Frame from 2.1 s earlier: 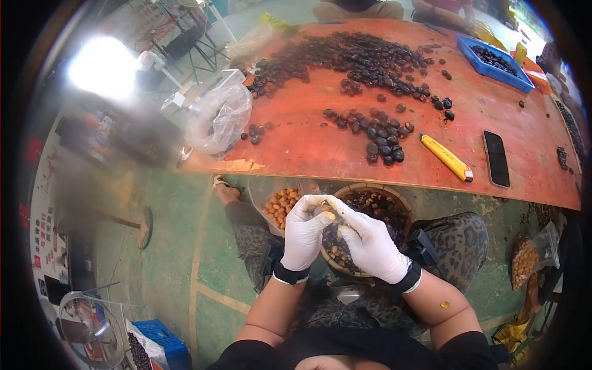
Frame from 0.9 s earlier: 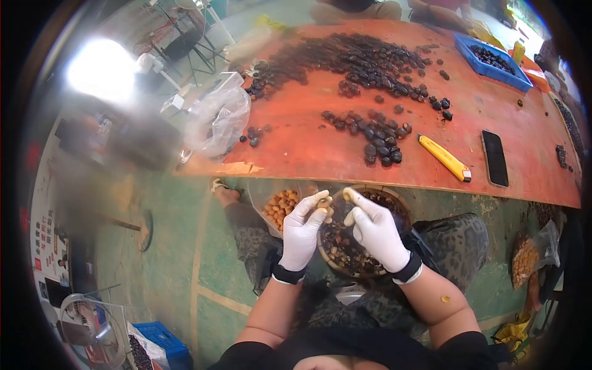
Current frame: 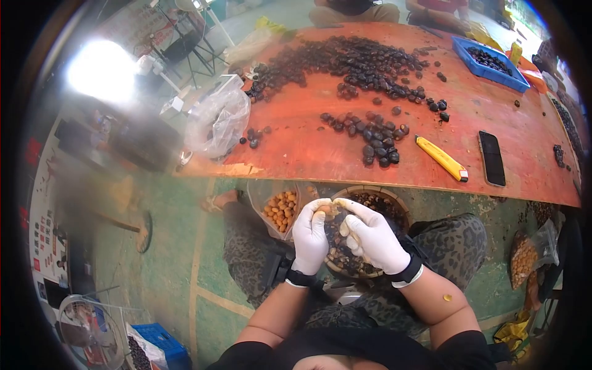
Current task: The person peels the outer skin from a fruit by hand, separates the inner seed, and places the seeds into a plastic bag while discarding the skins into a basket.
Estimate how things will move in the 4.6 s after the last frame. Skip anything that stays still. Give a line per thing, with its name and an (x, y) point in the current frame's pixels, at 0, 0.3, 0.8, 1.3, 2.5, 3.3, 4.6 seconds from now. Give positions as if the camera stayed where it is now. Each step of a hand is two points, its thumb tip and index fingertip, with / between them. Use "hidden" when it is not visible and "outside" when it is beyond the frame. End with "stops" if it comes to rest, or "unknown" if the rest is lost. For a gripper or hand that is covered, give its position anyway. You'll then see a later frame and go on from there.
small wooden-handled knife: (343, 214) (350, 210) (345, 209) (348, 203) (345, 207) (356, 197) (361, 193)
dark fruit with orange seed: (327, 209) (337, 208) (329, 201) (336, 197) (335, 197) (337, 205) hidden
dark fruit with orange seed: (368, 161) (368, 161) (368, 161) (368, 161) (368, 161) (368, 161) (341, 185)
left hand: (323, 211)/(326, 201) (337, 211)/(338, 194) (330, 207)/(328, 188) (339, 206)/(336, 186) (335, 204)/(335, 189) (336, 211)/(338, 193) (337, 189)/(340, 173)
right hand: (347, 220)/(338, 203) (353, 220)/(346, 197) (349, 225)/(341, 194) (353, 220)/(346, 187) (350, 223)/(344, 186) (358, 205)/(350, 185) (364, 209)/(362, 172)

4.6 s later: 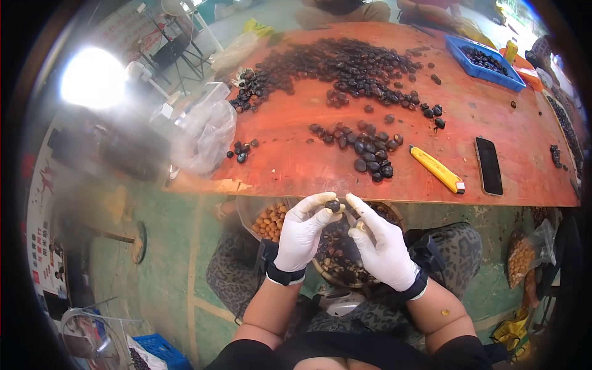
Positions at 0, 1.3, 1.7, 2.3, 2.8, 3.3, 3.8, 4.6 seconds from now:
small wooden-handled knife: (352, 217) (339, 228) (338, 226) (342, 226) (334, 224) (335, 225) (338, 223) (334, 230)
dark fruit with orange seed: (332, 206) (326, 216) (329, 218) (323, 217) (325, 218) (325, 217) (321, 220) (322, 223)
left hand: (327, 212)/(330, 194) (330, 226)/(327, 205) (334, 224)/(326, 210) (324, 222)/(319, 207) (331, 225)/(322, 211) (327, 223)/(324, 211) (321, 225)/(318, 210) (327, 230)/(319, 216)
right hand: (356, 233)/(353, 196) (341, 240)/(339, 216) (339, 239)/(335, 210) (343, 237)/(343, 212) (339, 237)/(331, 206) (341, 233)/(333, 208) (344, 238)/(339, 206) (339, 241)/(329, 211)

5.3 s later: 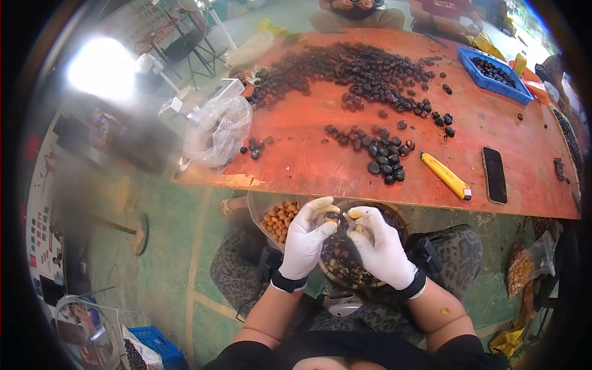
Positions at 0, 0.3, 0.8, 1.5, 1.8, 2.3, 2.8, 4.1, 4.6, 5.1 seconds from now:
small wooden-handled knife: (350, 225) (346, 229) (346, 228) (346, 225) (347, 226) (372, 208) (346, 230) (345, 229) (345, 228) (345, 217)
dark fruit with orange seed: (332, 217) (333, 220) (335, 221) (332, 215) (335, 217) (346, 234) (333, 221) (334, 222) (332, 221) (307, 231)
left hand: (334, 224)/(330, 208) (335, 228)/(329, 211) (340, 227)/(337, 214) (332, 224)/(325, 209) (336, 225)/(327, 212) (344, 239)/(344, 226) (335, 229)/(329, 212) (336, 229)/(330, 214) (339, 227)/(334, 213) (306, 233)/(310, 215)
right hand: (354, 234)/(355, 209) (349, 239)/(344, 209) (349, 239)/(343, 212) (351, 239)/(347, 204) (349, 239)/(345, 206) (372, 214)/(366, 191) (349, 245)/(343, 209) (349, 237)/(343, 212) (349, 236)/(343, 211) (348, 232)/(343, 200)

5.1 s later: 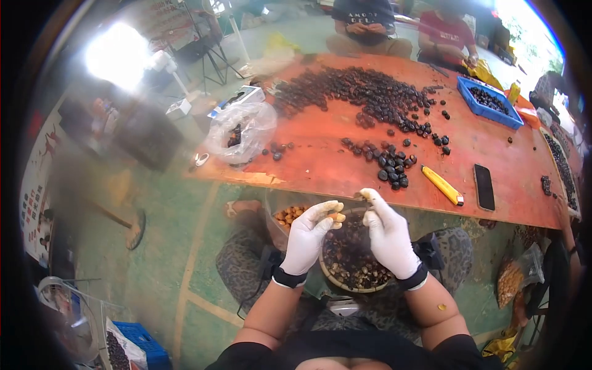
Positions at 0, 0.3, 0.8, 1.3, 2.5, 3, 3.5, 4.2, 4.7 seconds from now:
small wooden-handled knife: (367, 204) (344, 249) (343, 281) (353, 284) (385, 282) (371, 248) (362, 244) (357, 245) (385, 235)
dark fruit with orange seed: (333, 217) (329, 237) (330, 267) (336, 274) hidden hidden hidden hidden hidden
dark fruit with orange seed: (383, 175) (383, 175) (383, 175) (383, 175) (376, 180) (360, 236) (354, 235) stops
left hand: (333, 219)/(335, 204) (333, 246)/(330, 228) (329, 272)/(331, 259) (334, 281)/(340, 264) (383, 188)/(379, 174) (362, 245)/(363, 223) (354, 243)/(356, 226) (355, 245)/(351, 230) (351, 238)/(355, 223)
right hand: (369, 217)/(367, 190) (346, 264)/(346, 230) (344, 291)/(343, 264) (355, 293)/(352, 265) (390, 265)/(380, 260) (372, 256)/(371, 233) (361, 256)/(362, 233) (358, 252)/(360, 231) (386, 239)/(385, 223)

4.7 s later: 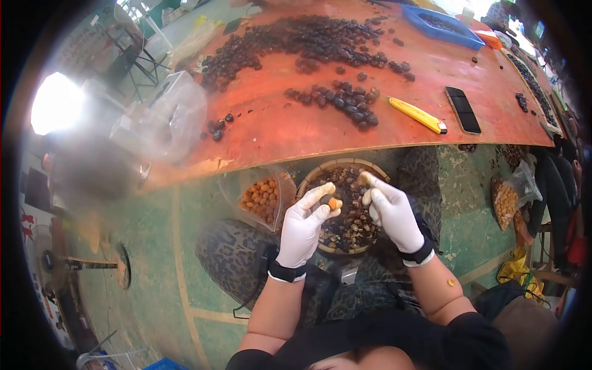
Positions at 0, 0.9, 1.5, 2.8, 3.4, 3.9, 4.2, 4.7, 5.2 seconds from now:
small wooden-handled knife: (367, 188) (343, 208) (358, 197) (340, 206) (342, 208) (345, 209) (348, 205) (346, 218) (332, 215)
dark fruit with orange seed: (329, 202) (334, 202) (336, 204) (340, 201) (333, 207) (329, 212) (322, 200) (301, 193) (320, 202)
left hand: (328, 205)/(327, 185) (331, 208)/(332, 193) (326, 207)/(327, 192) (333, 206)/(332, 188) (335, 211)/(334, 202) (329, 217)/(335, 210) (320, 203)/(327, 198) (292, 202)/(301, 196) (323, 217)/(316, 205)
right hand: (371, 193)/(363, 174) (347, 214)/(338, 193) (363, 203)/(354, 185) (347, 215)/(339, 196) (345, 218)/(336, 209) (350, 213)/(339, 210) (350, 210)/(340, 202) (355, 227)/(340, 213) (338, 228)/(330, 196)

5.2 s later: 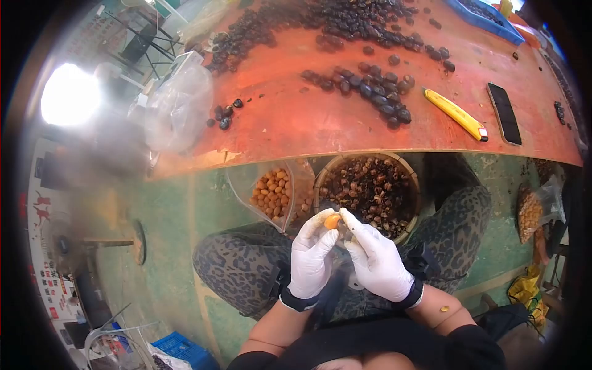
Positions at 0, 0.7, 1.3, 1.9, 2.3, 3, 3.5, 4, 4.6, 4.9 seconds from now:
small wooden-handled knife: (346, 231) (339, 235) (351, 222) (454, 177) (424, 129) (371, 110) (331, 116) (409, 58) (415, 27) hidden
small pile of dark fruits: (369, 89) (369, 89) (369, 89) (369, 89) (369, 89) (355, 84) (319, 89) (334, 88) (333, 83) (333, 83)
left hand: (335, 233)/(329, 215) (335, 240)/(322, 219) (325, 234)/(324, 213) (257, 169)/(245, 144) (355, 108)/(341, 52) (362, 108)/(359, 68) (322, 105)/(321, 73) (345, 137)/(331, 76) (324, 110)/(324, 77) (280, 106)/(275, 77)
right hand: (352, 246)/(346, 210) (345, 249)/(338, 217) (355, 228)/(346, 205) (436, 158)/(423, 152) (416, 111)/(421, 65) (367, 82)/(369, 75) (323, 87)/(325, 80) (401, 42)/(402, 46) (412, 29)/(415, 31) (429, 16)/(426, 14)

